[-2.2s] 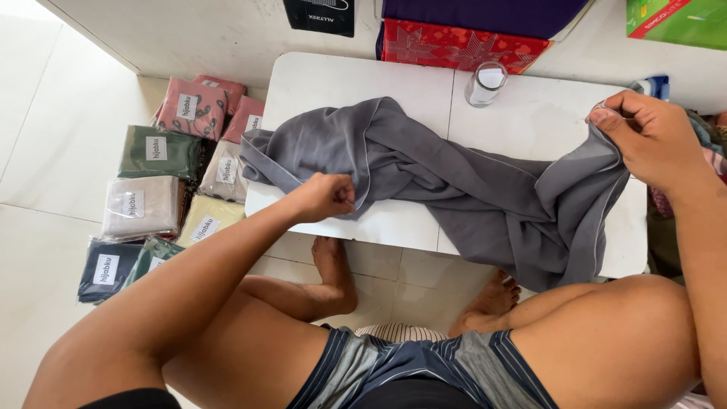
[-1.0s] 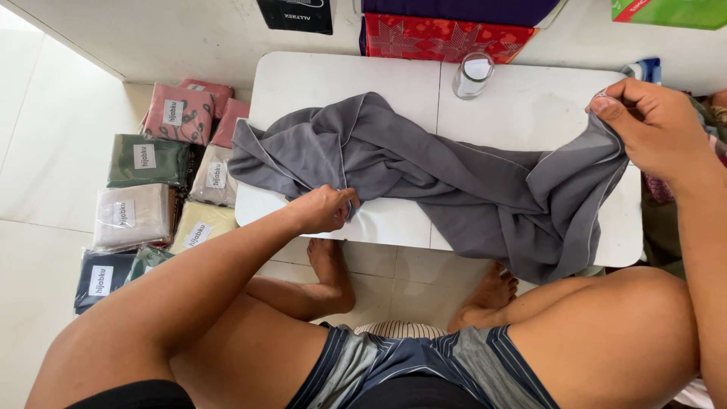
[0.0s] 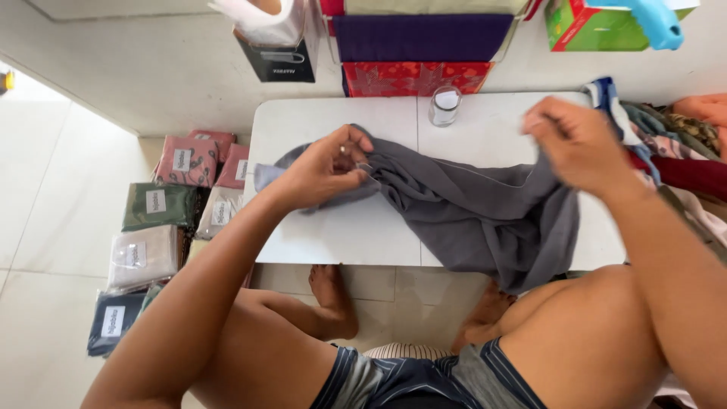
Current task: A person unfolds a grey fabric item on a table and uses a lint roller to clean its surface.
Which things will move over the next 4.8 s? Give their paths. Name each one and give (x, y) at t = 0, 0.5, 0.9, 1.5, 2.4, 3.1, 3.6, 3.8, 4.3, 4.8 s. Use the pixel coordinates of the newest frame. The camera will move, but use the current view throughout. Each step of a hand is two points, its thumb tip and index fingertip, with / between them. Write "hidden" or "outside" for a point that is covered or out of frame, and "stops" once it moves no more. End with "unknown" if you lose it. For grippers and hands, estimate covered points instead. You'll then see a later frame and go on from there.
grey fabric scarf: (449, 199) (427, 220) (420, 212) (408, 210) (409, 208) (407, 220) stops
left hand: (359, 178)/(370, 152) (407, 164)/(411, 125) (410, 181)/(402, 121) (398, 145)/(403, 147) (398, 138)/(398, 133) (438, 200)/(437, 191) (441, 173)/(435, 169) (430, 168)/(425, 165) (429, 184)/(425, 180) (427, 186)/(421, 179)
right hand: (534, 128)/(524, 131) (410, 190)/(429, 184) (418, 162)/(425, 161) (417, 153)/(420, 158) (412, 155)/(414, 131) (469, 155)/(463, 99) (443, 153)/(451, 100) (454, 149)/(454, 101) (450, 169)/(438, 159) (458, 142)/(451, 138)

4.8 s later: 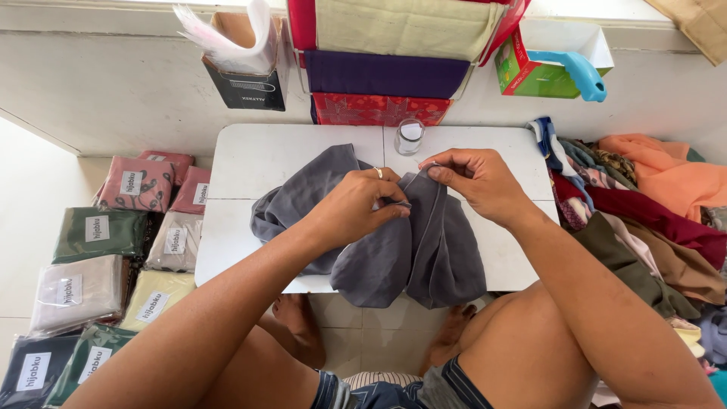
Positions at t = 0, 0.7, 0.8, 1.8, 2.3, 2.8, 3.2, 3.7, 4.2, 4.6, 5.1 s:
grey fabric scarf: (384, 241) (383, 243) (383, 243) (401, 210) (398, 201) (415, 213) (384, 215) (387, 228) (381, 227) stops
left hand: (407, 212)/(401, 205) (406, 221)/(406, 212) (405, 219)/(405, 210) (213, 113)/(215, 103) (5, 155)/outside (178, 112)/(186, 118) (307, 150)/(312, 151) (341, 162)/(350, 160) (379, 191)/(366, 149) (350, 145)/(354, 141) (356, 152)/(350, 150)
right hand: (434, 172)/(427, 168) (420, 187)/(417, 178) (417, 184)/(417, 168) (611, 120)/(614, 111) unknown

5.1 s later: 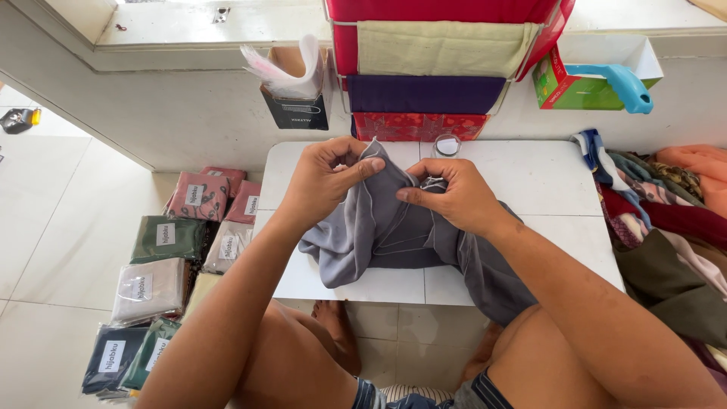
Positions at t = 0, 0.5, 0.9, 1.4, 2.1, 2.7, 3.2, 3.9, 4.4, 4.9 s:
grey fabric scarf: (404, 229) (407, 231) (422, 239) (438, 239) (436, 239) (437, 241) (445, 219) (454, 213) (422, 236) (412, 250)
left hand: (382, 164)/(377, 162) (358, 140)/(364, 149) (429, 213)/(432, 215) (434, 210)/(434, 209) (430, 214)/(431, 210) (425, 212)/(428, 208) (74, 147)/(86, 139) (174, 141)/(190, 136) (366, 181)/(362, 177) (416, 209)/(411, 203)
right hand: (400, 196)/(402, 189) (418, 177)/(427, 134) (445, 182)/(451, 133) (443, 187)/(447, 173) (447, 203)/(445, 177) (455, 185)/(452, 181) (651, 135)/(646, 123) unknown

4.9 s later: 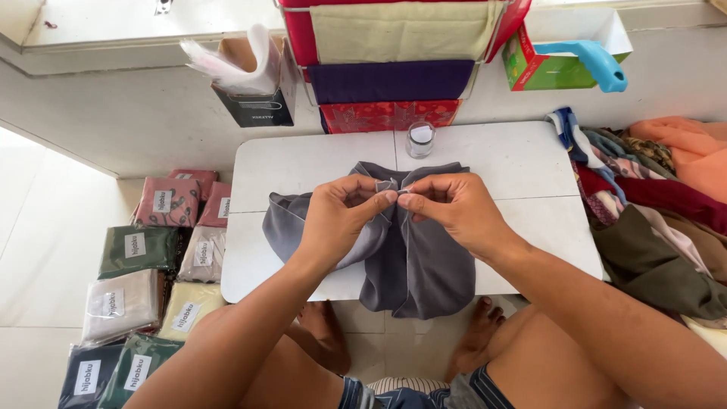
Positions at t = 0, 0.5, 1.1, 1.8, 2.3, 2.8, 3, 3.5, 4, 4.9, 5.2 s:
grey fabric scarf: (392, 242) (389, 240) (390, 240) (359, 239) (340, 248) (321, 254) (322, 256) (333, 271) (332, 263) (339, 263) (325, 242)
left hand: (393, 199)/(388, 193) (388, 198)/(390, 201) (392, 215)/(385, 210) (375, 335)/(373, 328) (229, 280)/(220, 280) (79, 285)/(68, 283) (74, 290)/(75, 284) (212, 384)/(224, 370) (219, 397)/(231, 390) (139, 367)/(161, 360) (79, 254)/(90, 248)
right hand: (403, 202)/(401, 196) (405, 201)/(403, 198) (425, 167)/(398, 198) (399, 291)/(370, 266) (400, 271)/(397, 259) (410, 300)/(410, 288) (422, 326)/(415, 307) (417, 305)/(398, 293) (428, 237)/(423, 227) (435, 192)/(429, 186) (485, 175)/(476, 166)

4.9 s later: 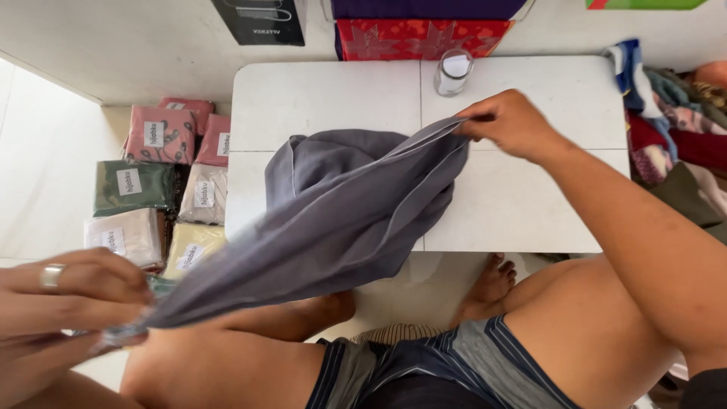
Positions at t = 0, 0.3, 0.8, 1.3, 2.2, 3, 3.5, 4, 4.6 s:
grey fabric scarf: (346, 216) (330, 192) (335, 163) (360, 185) (403, 168) (405, 172) (378, 189) (295, 187) (322, 188)
left hand: (124, 331)/(148, 325) (40, 204)/(53, 196) (42, 55)/(51, 61) (248, 179)/(246, 162) (335, 210)/(346, 203) (331, 222)/(338, 214) (261, 203)/(260, 192) outside outside
right hand: (460, 132)/(453, 124) (523, 112)/(513, 99) (563, 122)/(544, 104) (534, 161)/(536, 143) (378, 208)/(384, 201) (370, 245)/(374, 203) (397, 212)/(395, 204) (430, 200)/(428, 191) (556, 198)/(567, 188)

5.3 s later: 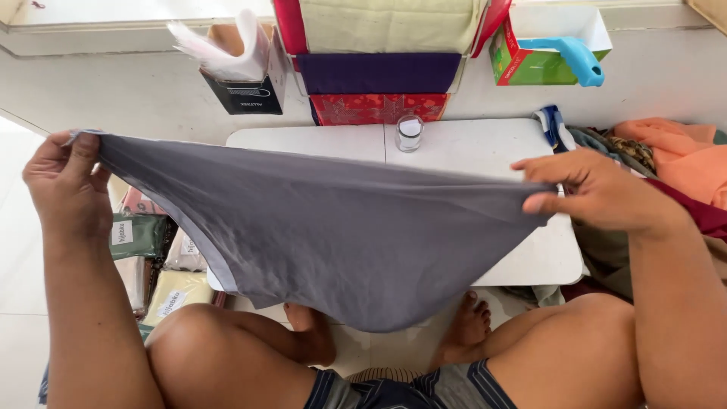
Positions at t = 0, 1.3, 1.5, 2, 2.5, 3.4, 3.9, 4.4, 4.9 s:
grey fabric scarf: (329, 227) (316, 218) (316, 232) (331, 238) (336, 239) (355, 224) (369, 222) (367, 221) (369, 230)
left hand: (93, 139)/(86, 141) (73, 148)/(76, 144) (97, 180)/(97, 175) (161, 245)/(171, 238) (191, 262)/(202, 254) (250, 275)/(266, 258) (270, 273)/(287, 255) (256, 262)/(268, 241) (240, 258)/(254, 235)
right hand: (530, 218)/(540, 219) (490, 236)/(500, 215) (467, 240)/(489, 239) (463, 250)/(467, 218) (470, 272)/(473, 229) (340, 267)/(323, 257) (307, 259)/(310, 247) (311, 254)/(311, 240) (323, 238)/(318, 232)

